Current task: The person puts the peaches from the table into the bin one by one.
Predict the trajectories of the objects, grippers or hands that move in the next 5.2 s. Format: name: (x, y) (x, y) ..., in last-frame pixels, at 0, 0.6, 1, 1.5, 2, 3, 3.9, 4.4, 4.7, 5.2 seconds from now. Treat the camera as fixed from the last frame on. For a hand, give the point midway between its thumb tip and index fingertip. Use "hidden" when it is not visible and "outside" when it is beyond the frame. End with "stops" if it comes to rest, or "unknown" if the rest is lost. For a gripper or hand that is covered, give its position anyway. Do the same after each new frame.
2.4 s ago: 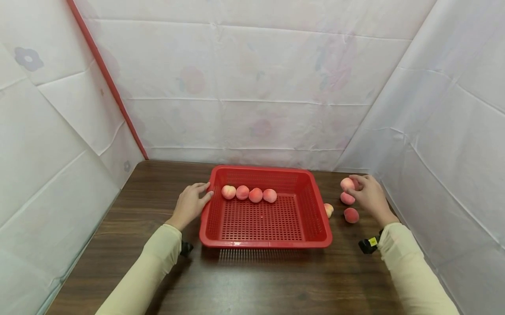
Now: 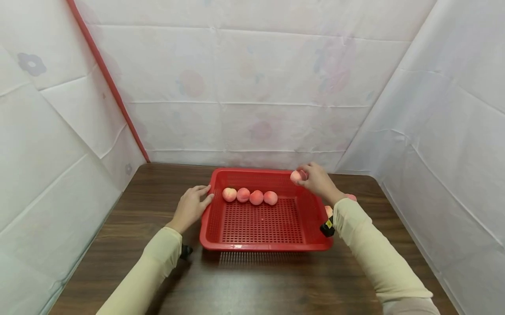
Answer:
pink peach: (297, 177) (288, 188) (286, 195) (285, 200) stops
right hand: (290, 177) (282, 188) (279, 194) (277, 198) (279, 196) (301, 175) (331, 189) (341, 204) (343, 213) (341, 216)

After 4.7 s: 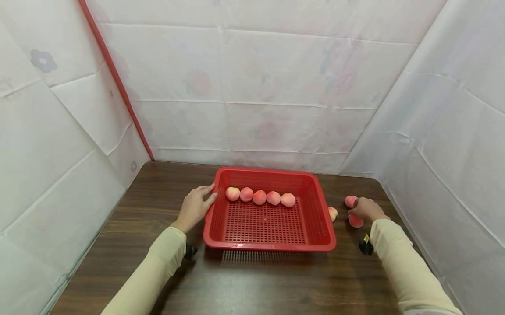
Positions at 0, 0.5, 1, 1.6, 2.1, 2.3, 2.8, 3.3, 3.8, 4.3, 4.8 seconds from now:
pink peach: (356, 220) (355, 220) (354, 220) (354, 220) (354, 216) (353, 214) (352, 210) (348, 202) (346, 192) (342, 186) (335, 180)
right hand: (347, 214) (345, 218) (346, 218) (346, 217) (346, 212) (347, 211) (346, 206) (342, 198) (338, 188) (335, 182) (327, 176)

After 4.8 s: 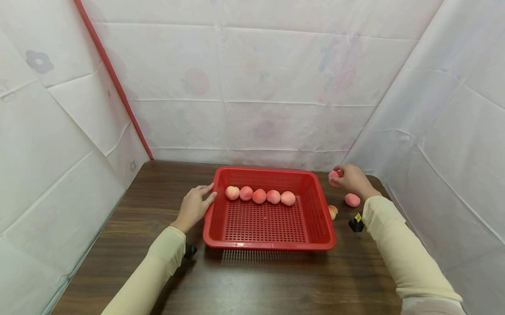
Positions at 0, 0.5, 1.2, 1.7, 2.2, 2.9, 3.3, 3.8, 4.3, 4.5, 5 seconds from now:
pink peach: (335, 179) (327, 175) (313, 174) (306, 176) (298, 178) (284, 179) (279, 181) (269, 186) (261, 190) (257, 193) (249, 201)
right hand: (327, 175) (319, 172) (305, 171) (297, 173) (288, 176) (275, 179) (271, 181) (259, 186) (252, 191) (248, 194) (239, 201)

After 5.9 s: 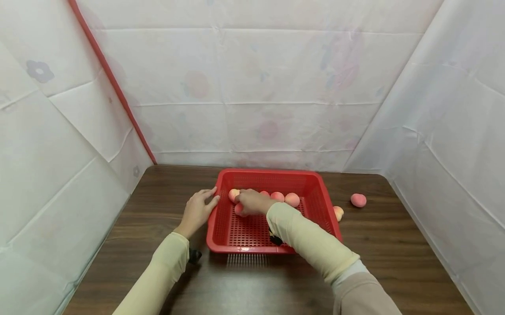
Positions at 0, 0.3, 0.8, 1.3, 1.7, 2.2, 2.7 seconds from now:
right hand: (229, 208) (227, 210) (224, 211) (226, 207) (226, 207) (229, 201) (234, 191)

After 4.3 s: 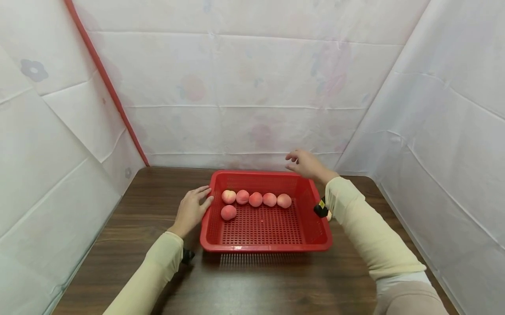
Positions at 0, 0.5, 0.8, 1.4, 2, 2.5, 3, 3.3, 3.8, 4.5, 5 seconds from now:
pink and yellow peach: (329, 215) (329, 215) (329, 215) (329, 215) (329, 215) (329, 215) (329, 215) (329, 215) (327, 212) (327, 208) (331, 200)
right hand: (279, 164) (293, 163) (302, 167) (315, 178) (319, 193) (316, 204) (315, 207) (316, 209) (318, 214) (320, 209) (325, 199)

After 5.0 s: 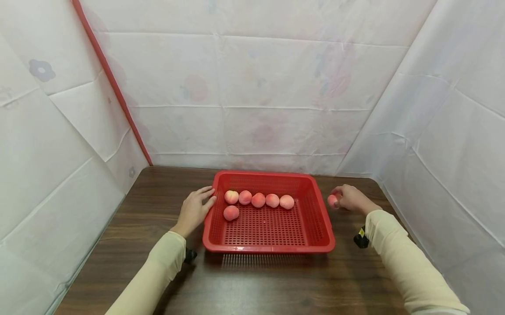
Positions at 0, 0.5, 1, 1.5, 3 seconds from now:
pink and yellow peach: (334, 201) (337, 192) (334, 185) (324, 178) (283, 173)
right hand: (328, 200) (332, 192) (327, 184) (317, 177) (275, 173)

